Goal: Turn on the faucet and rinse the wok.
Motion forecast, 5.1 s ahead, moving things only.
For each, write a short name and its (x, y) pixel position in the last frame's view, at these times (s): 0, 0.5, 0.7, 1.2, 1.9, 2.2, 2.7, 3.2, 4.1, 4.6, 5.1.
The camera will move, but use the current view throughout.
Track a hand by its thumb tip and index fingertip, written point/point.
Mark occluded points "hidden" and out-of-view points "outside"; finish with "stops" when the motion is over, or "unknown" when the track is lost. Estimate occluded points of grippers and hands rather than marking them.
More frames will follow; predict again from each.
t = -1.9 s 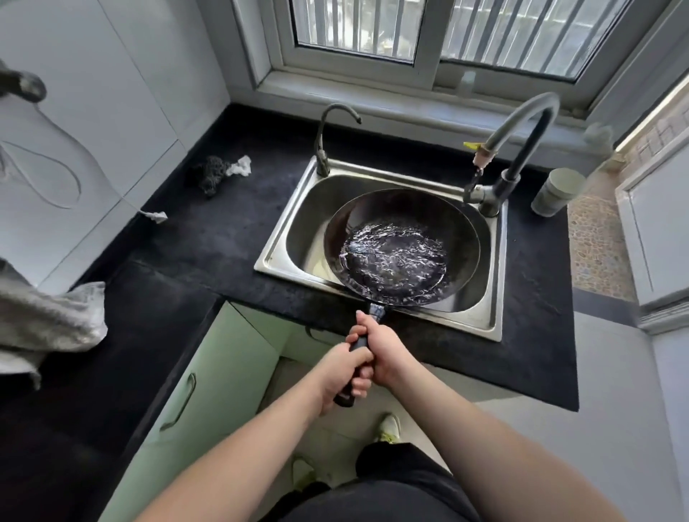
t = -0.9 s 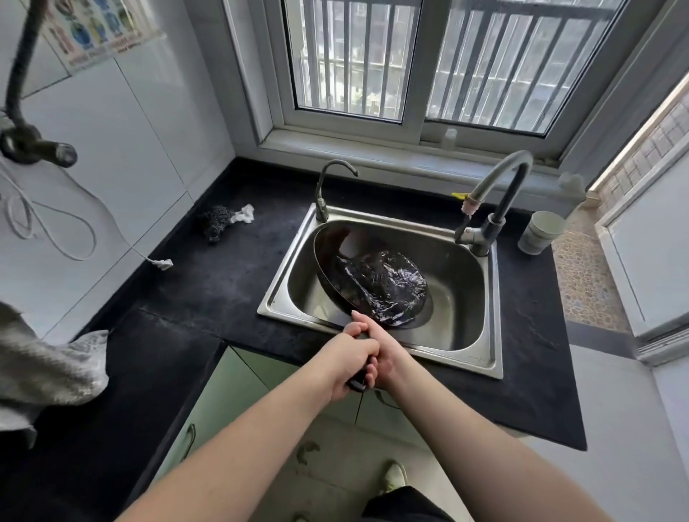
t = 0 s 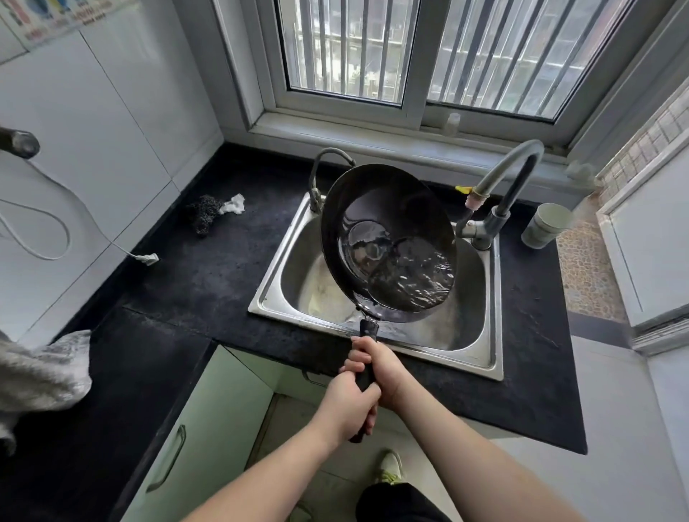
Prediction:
black wok with handle: (389, 245) (407, 241) (415, 237) (415, 251) (393, 283) (378, 286) (380, 278) (394, 256) (414, 223) (403, 224) (401, 212)
left hand: (371, 391)/(370, 403) (372, 397)/(369, 401) (374, 397)/(372, 402) (375, 387)/(371, 389) (377, 349)/(367, 339) (381, 330)/(374, 321) (373, 335)/(369, 310) (353, 329)/(351, 336) (361, 361)/(352, 357) (371, 358)/(366, 369) (359, 365)/(353, 380)
right hand: (350, 340)/(367, 352) (357, 346)/(366, 353) (362, 345)/(368, 352) (367, 344)/(364, 354) (359, 320)/(359, 334) (356, 305)/(359, 317) (352, 301)/(361, 318) (343, 290)/(339, 298) (345, 310)/(359, 313) (344, 317)/(357, 316) (334, 320)/(347, 319)

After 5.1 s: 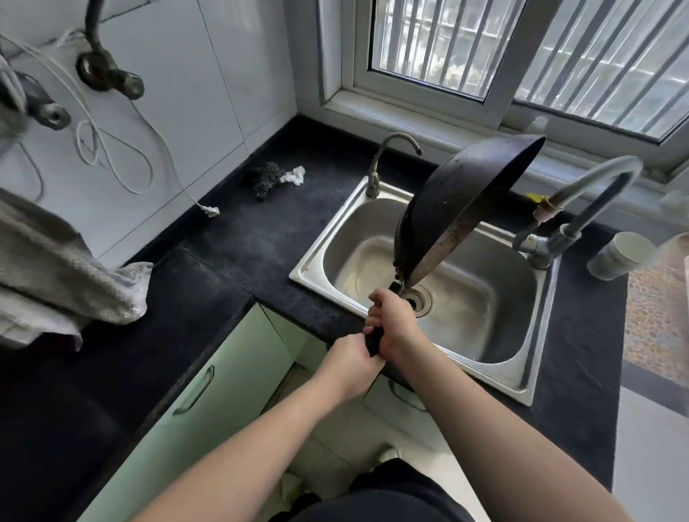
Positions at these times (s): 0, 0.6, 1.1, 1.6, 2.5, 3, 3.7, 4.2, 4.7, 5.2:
black wok with handle: (461, 209) (457, 189) (464, 144) (548, 25) (572, 68) (488, 195) (485, 213) (502, 185) (427, 189) outside
left hand: (385, 350)/(376, 363) (348, 346)/(335, 358) (333, 327)/(315, 341) (345, 291)/(321, 309) (381, 289)/(365, 306) (393, 335)/(384, 336) (403, 346)/(398, 348) (399, 359)/(388, 365) (343, 485)/(327, 513) outside
right hand: (369, 302)/(382, 304) (346, 285)/(354, 288) (334, 257)/(345, 264) (342, 206)/(355, 216) (375, 215)/(393, 222) (378, 271)/(396, 273) (382, 284)/(404, 285) (375, 281)/(398, 288) (292, 382)/(322, 397) outside

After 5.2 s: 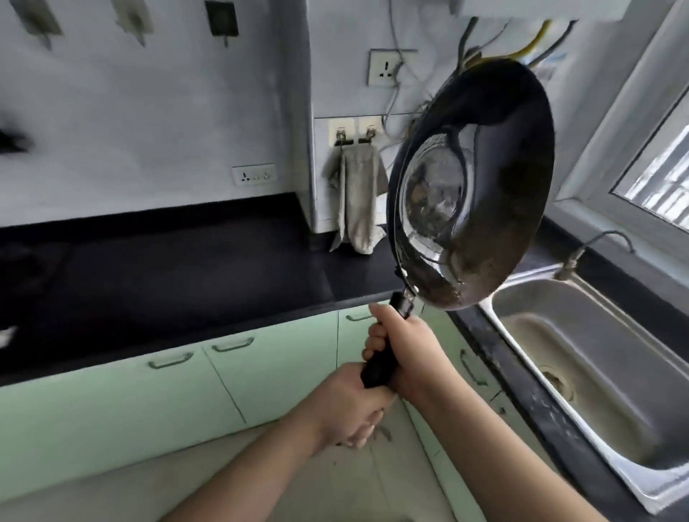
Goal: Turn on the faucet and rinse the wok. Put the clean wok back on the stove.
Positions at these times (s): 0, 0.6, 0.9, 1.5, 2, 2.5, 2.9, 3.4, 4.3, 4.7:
black wok with handle: (472, 185) (176, 198) (147, 234) (19, 317) outside outside outside outside outside outside
left hand: (389, 398)/(367, 403) (221, 413)/(198, 438) (195, 378)/(177, 394) (81, 408)/(72, 429) outside outside outside outside unknown
right hand: (367, 307)/(386, 320) (166, 324)/(182, 354) (137, 330)/(163, 346) (28, 405)/(53, 407) outside outside outside outside outside outside

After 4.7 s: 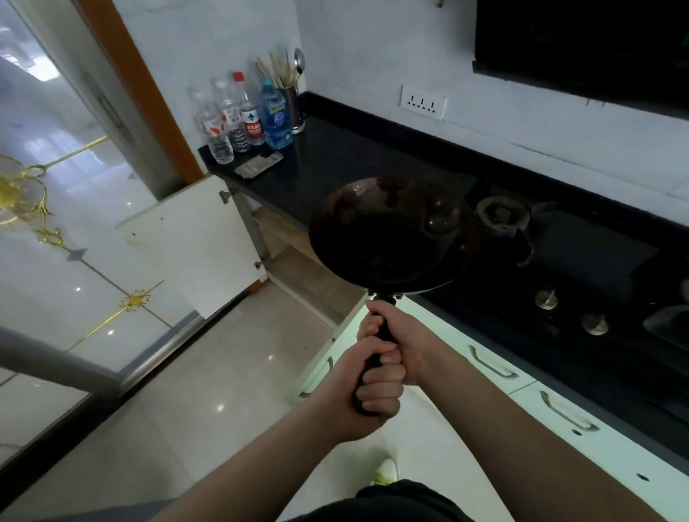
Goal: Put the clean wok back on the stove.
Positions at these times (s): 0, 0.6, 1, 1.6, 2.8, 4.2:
black wok with handle: (393, 237) (375, 195) (368, 175) (401, 158) (408, 155) (407, 155)
left hand: (399, 347)/(385, 362) (370, 271)/(356, 282) (352, 243)/(337, 249) (384, 215)/(373, 220) (374, 214)/(372, 225) (354, 203)/(346, 216)
right hand: (363, 303)/(382, 319) (345, 247)/(356, 260) (344, 224)/(346, 232) (374, 203)/(376, 206) (368, 197)/(361, 208) (417, 218)/(405, 224)

